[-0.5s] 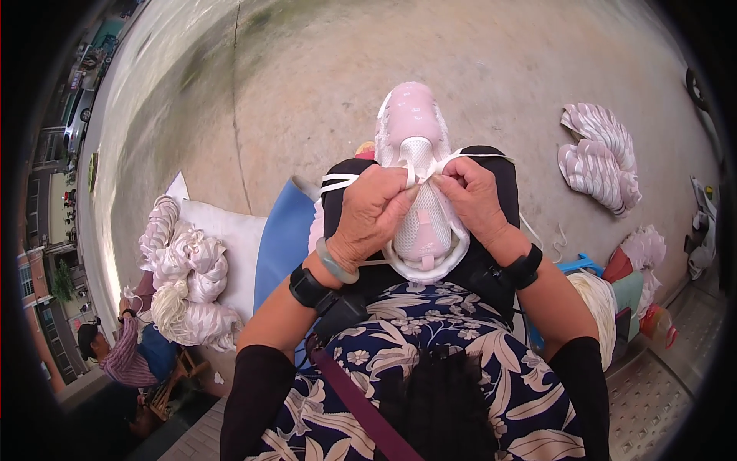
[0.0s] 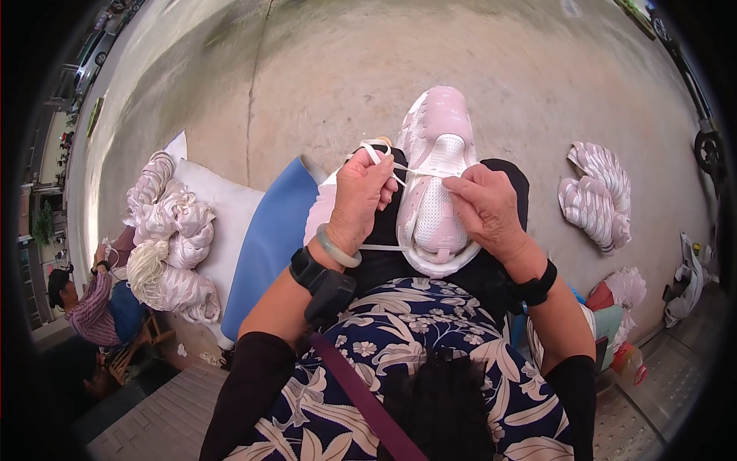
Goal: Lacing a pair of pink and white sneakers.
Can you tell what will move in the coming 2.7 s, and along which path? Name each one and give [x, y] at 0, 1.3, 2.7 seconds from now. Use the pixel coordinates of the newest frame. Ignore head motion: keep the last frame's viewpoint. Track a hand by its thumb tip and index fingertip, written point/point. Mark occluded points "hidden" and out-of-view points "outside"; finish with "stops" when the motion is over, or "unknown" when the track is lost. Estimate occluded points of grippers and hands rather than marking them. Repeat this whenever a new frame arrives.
white shoelace: [403, 168] [421, 158] [419, 162]
left hand: [387, 156]/[389, 162] [424, 165]/[420, 158] [430, 198]/[427, 172]
right hand: [459, 194]/[454, 186] [452, 201]/[444, 172] [438, 189]/[443, 169]

